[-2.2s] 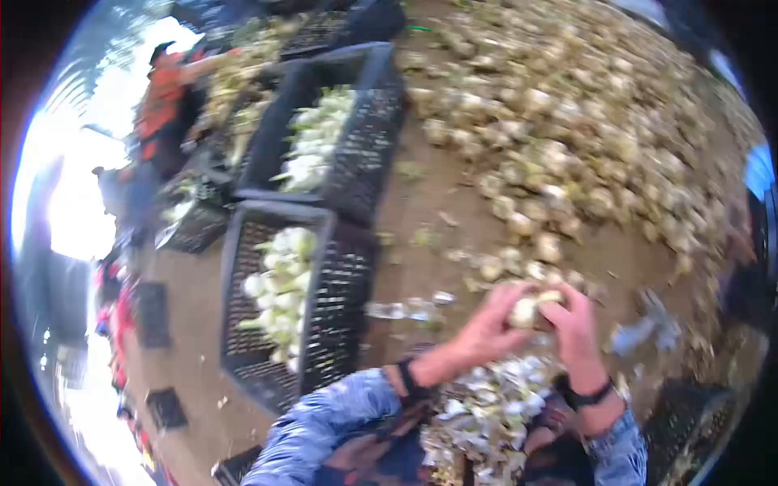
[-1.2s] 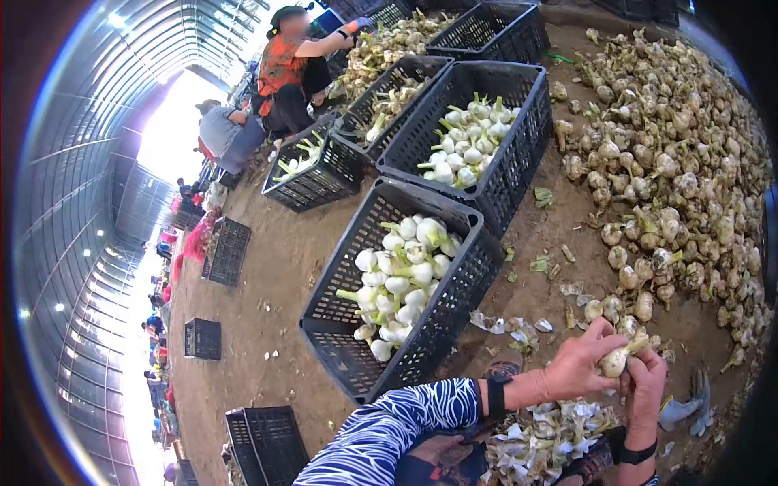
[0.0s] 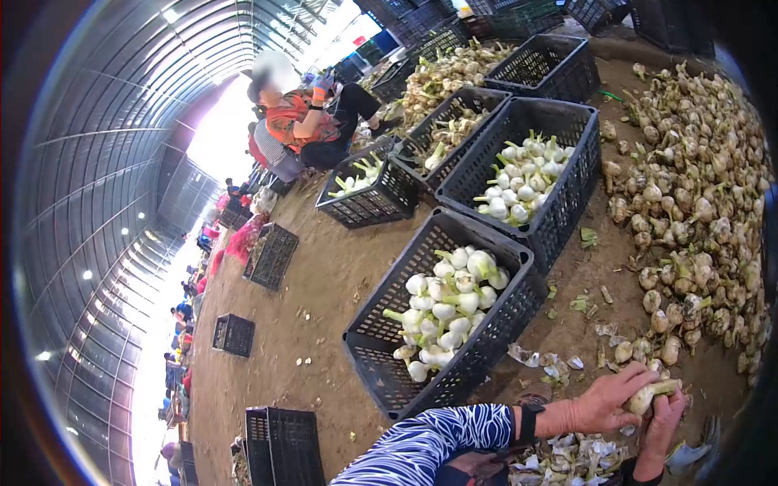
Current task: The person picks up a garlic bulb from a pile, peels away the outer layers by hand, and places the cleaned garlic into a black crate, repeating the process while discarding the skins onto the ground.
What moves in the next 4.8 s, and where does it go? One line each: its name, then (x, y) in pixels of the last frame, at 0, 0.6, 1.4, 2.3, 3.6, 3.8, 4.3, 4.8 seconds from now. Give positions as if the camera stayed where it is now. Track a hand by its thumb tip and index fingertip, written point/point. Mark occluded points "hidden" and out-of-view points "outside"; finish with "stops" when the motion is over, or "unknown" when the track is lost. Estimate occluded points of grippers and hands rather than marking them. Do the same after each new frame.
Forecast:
garlic bulb: (643, 397) (621, 389) (623, 409) (660, 394) (541, 361) (485, 389) hidden hidden
garlic bulb: (670, 350) (670, 350) (670, 350) (670, 350) (677, 376) (649, 389) (615, 396) (634, 389)
left hand: (640, 419)/(656, 370) (623, 372)/(623, 370) (628, 414)/(625, 407) (584, 433)/(598, 400) (545, 371)/(541, 362) (503, 392)/(493, 384) (552, 398)/(566, 340) (638, 409)/(645, 373)
right hand: (659, 393)/(658, 384) (625, 403)/(618, 399) (613, 438)/(646, 389) (670, 396)/(657, 387) (688, 374)/(689, 362) (665, 385)/(658, 380) (637, 387)/(630, 378) (674, 393)/(684, 379)

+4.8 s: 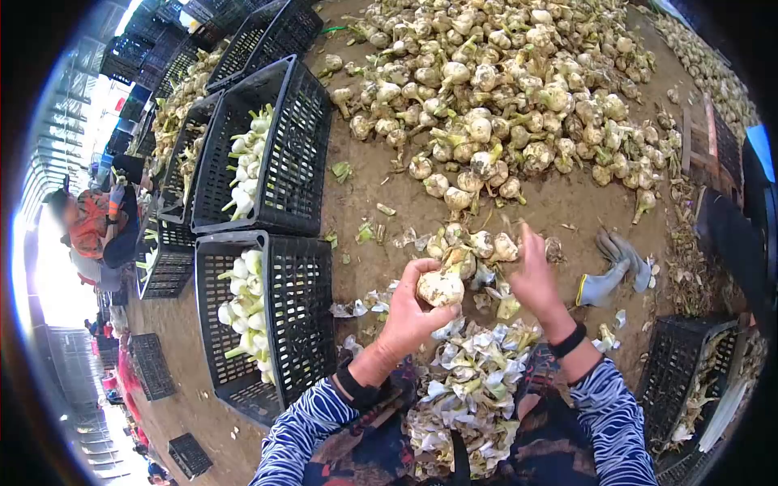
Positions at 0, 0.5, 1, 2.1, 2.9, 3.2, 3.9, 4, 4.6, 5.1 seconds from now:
garlic bulb: (440, 288) (461, 292) (459, 292) (484, 270) (463, 300) (457, 293) (438, 299) (432, 312) (442, 342) (455, 315)
left hand: (456, 307)/(439, 268) (460, 314)/(455, 272) (466, 312)/(452, 268) (447, 273)/(456, 270) (421, 286)/(420, 281) (444, 300)/(435, 276) (429, 269)/(441, 276) (426, 278)/(445, 287) (450, 344)/(461, 330) (433, 324)/(434, 304)
right hand: (511, 256)/(513, 237) (477, 279)/(476, 283) (481, 280)/(479, 284) (453, 353)/(450, 350) (455, 330)/(451, 312) (469, 287)/(463, 277) (443, 317)/(433, 308) (457, 322)/(443, 324) (477, 308)/(485, 272) (449, 338)/(459, 289)

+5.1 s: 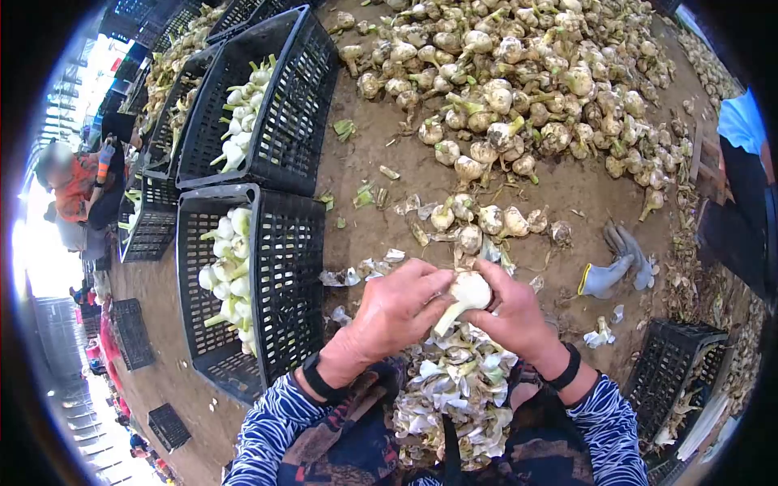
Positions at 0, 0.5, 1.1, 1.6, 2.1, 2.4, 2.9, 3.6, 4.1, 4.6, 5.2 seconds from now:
garlic bulb: (469, 292) (461, 299) (488, 294) (443, 277) (425, 263) (443, 269) (451, 276) hidden hidden hidden hidden
garlic bulb: (514, 221) (514, 221) (514, 221) (514, 221) (514, 221) (514, 221) (514, 221) (518, 224) (475, 249) (454, 235) (469, 279)
left hand: (447, 300)/(451, 278) (436, 280)/(437, 277) (468, 326)/(473, 280) (428, 261)/(449, 270) (415, 250)/(440, 258) (433, 255)/(448, 264) (440, 247)/(469, 256) (393, 234)/(397, 187) (482, 278)/(475, 221) (441, 222)/(476, 230) (462, 273)/(482, 279)
right hand: (461, 317)/(475, 263) (463, 325)/(470, 275) (489, 284)/(477, 281) (456, 307)/(466, 288) (477, 290)/(477, 267) (456, 293)/(465, 283) (514, 270)/(514, 237) (521, 230)/(521, 210) (495, 242)/(493, 235) (486, 253)/(486, 257) (506, 230)/(491, 232)

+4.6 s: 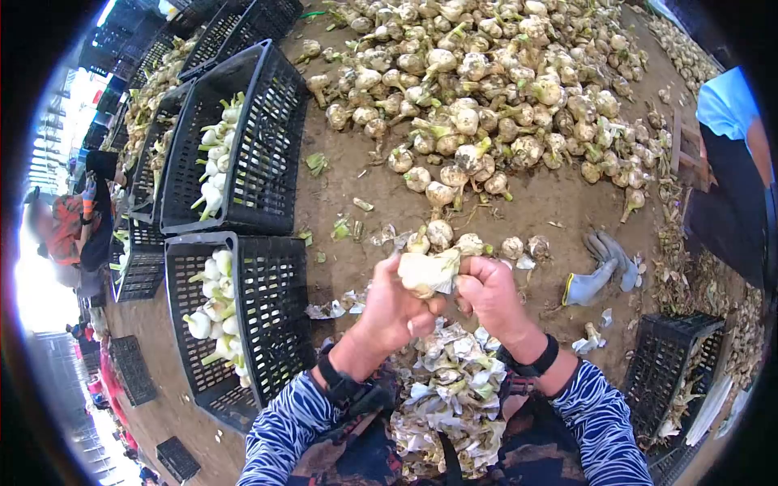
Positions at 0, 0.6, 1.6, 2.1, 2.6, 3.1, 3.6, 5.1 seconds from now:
garlic bulb: (422, 273) (439, 317) (471, 264) (419, 313) hidden hidden hidden hidden
garlic bulb: (469, 245) (469, 245) (469, 245) (469, 245) (468, 250) (410, 288) (422, 294) (436, 286)
left hand: (408, 262)/(443, 266) (429, 312)/(454, 312) (441, 333)/(427, 338) (436, 331)/(424, 288) (241, 301)/(211, 268) (426, 291)/(421, 264) (443, 309)/(414, 268) (439, 286)/(430, 255)
right hand: (456, 286)/(456, 290) (473, 263)/(458, 267) (502, 257)/(486, 247) (439, 306)/(436, 292) (479, 253)/(482, 238) (446, 309)/(440, 287) (444, 287)/(438, 284) (459, 282)/(452, 272)

